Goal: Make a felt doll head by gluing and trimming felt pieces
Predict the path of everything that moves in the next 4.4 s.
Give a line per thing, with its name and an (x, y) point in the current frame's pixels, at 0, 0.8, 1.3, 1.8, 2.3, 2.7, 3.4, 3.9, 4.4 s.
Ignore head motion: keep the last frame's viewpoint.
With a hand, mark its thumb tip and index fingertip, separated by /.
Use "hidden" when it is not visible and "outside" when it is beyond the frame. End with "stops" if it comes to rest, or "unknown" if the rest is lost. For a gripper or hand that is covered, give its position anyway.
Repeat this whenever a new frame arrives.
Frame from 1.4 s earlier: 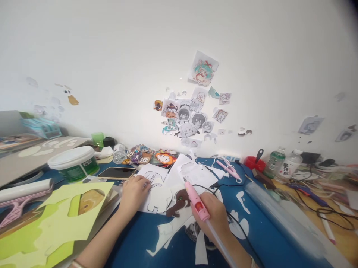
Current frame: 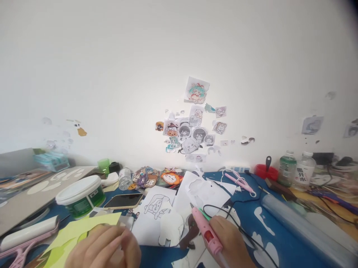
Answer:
pink hot glue gun: (208, 232) (208, 231) (207, 230) (208, 228) (210, 225) (210, 224) (225, 218) (221, 220) (221, 223)
white felt head piece: (171, 229) (171, 229) (179, 227) (178, 227) (175, 227) (178, 231) (180, 225) (182, 224) (184, 224)
left hand: (136, 221)/(141, 206) (165, 216)/(168, 211) (182, 232)/(181, 209) (177, 243)/(177, 208) (162, 249)/(173, 210) (170, 254)/(182, 218) (178, 237)/(183, 217) (194, 245)/(205, 227) (184, 228)/(186, 224)
right hand: (213, 228)/(213, 237) (213, 227)/(214, 237) (213, 226)/(215, 238) (213, 225)/(216, 235) (212, 224)/(216, 233) (211, 224)/(214, 231) (223, 209)/(216, 229) (226, 209)/(213, 229) (230, 209)/(214, 236)

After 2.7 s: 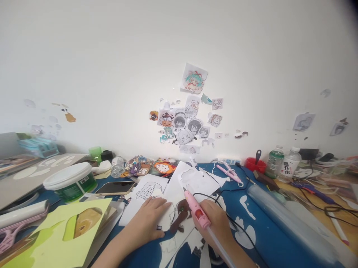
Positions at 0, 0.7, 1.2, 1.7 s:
pink hot glue gun: (197, 210) (210, 205) (207, 206) (207, 209)
white felt head piece: (167, 216) (169, 210) (171, 210) (172, 210)
left hand: (158, 236)/(172, 205) (166, 221)/(173, 204) (180, 228)/(192, 213) (172, 213)/(175, 210)
right hand: (198, 210)/(200, 216) (209, 196)/(201, 215) (213, 196)/(198, 214) (216, 196)/(199, 220)

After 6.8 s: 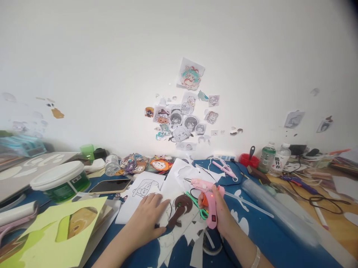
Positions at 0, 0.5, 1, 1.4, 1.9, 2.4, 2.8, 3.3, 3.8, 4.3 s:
pink hot glue gun: (209, 195) (209, 195) (203, 208) (202, 208) (205, 204) (211, 196) stops
white felt head piece: (165, 213) (160, 203) (170, 212) (170, 214) (164, 205) (162, 214) (164, 214) stops
left hand: (160, 226)/(171, 203) (163, 201)/(166, 183) (160, 193)/(174, 190) (161, 195)/(175, 191) (159, 190)/(167, 183) (159, 230)/(170, 196) (160, 233)/(171, 199) (164, 233)/(173, 199) (164, 230)/(174, 198) (162, 233)/(172, 198)
right hand: (213, 183)/(201, 199) (213, 185)/(201, 201) (203, 202)/(197, 223) (199, 205)/(199, 227) (205, 194)/(197, 215) (213, 186)/(203, 204) (211, 188)/(201, 204) stops

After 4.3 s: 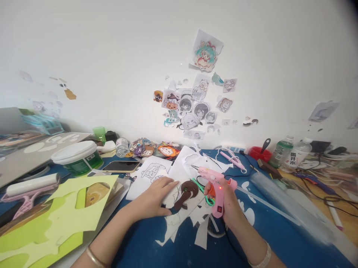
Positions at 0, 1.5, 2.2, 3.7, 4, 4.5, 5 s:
white felt head piece: (170, 198) (157, 188) (157, 189) (142, 177) (148, 179) (158, 182) (166, 184)
round black felt piece: hidden hidden hidden (150, 176) (136, 179) (136, 174) hidden
left hand: (168, 212)/(179, 182) (153, 208)/(166, 180) (154, 208)/(167, 181) (154, 187)/(157, 158) (124, 186)/(152, 159) (122, 178)/(149, 160) (166, 196)/(168, 176)

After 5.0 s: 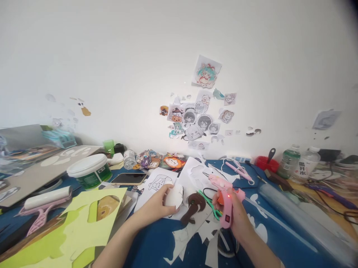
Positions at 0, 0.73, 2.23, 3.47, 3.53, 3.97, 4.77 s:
pink hot glue gun: (225, 195) (223, 198) (224, 200) (215, 207) (215, 207) (212, 214) (217, 204)
white felt head piece: (174, 197) (173, 207) (174, 207) (183, 210) (183, 210) (180, 206) (177, 203)
left hand: (175, 209)/(175, 188) (167, 224)/(173, 199) (175, 222)/(175, 196) (179, 191)/(199, 209) (178, 191)/(199, 208) (175, 186)/(191, 189) (170, 182)/(187, 187)
right hand: (227, 187)/(216, 201) (226, 187)/(215, 204) (228, 188)/(212, 206) (212, 205)/(210, 223) (212, 204)/(210, 223) (208, 208)/(206, 230) (219, 192)/(215, 221)

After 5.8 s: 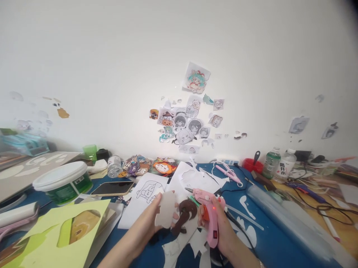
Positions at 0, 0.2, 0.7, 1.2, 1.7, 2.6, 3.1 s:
pink hot glue gun: (210, 208) (216, 205) (215, 205) (213, 207) (213, 208) (212, 208) (209, 204)
white felt head piece: (165, 210) (161, 215) (165, 219) (166, 219) (166, 220) (165, 219) (166, 216)
left hand: (163, 190)/(173, 192) (164, 233)/(169, 199) (167, 234)/(169, 205) (168, 233)/(167, 206) (167, 235)/(167, 209) (164, 232)/(170, 210) (167, 216)/(171, 203)

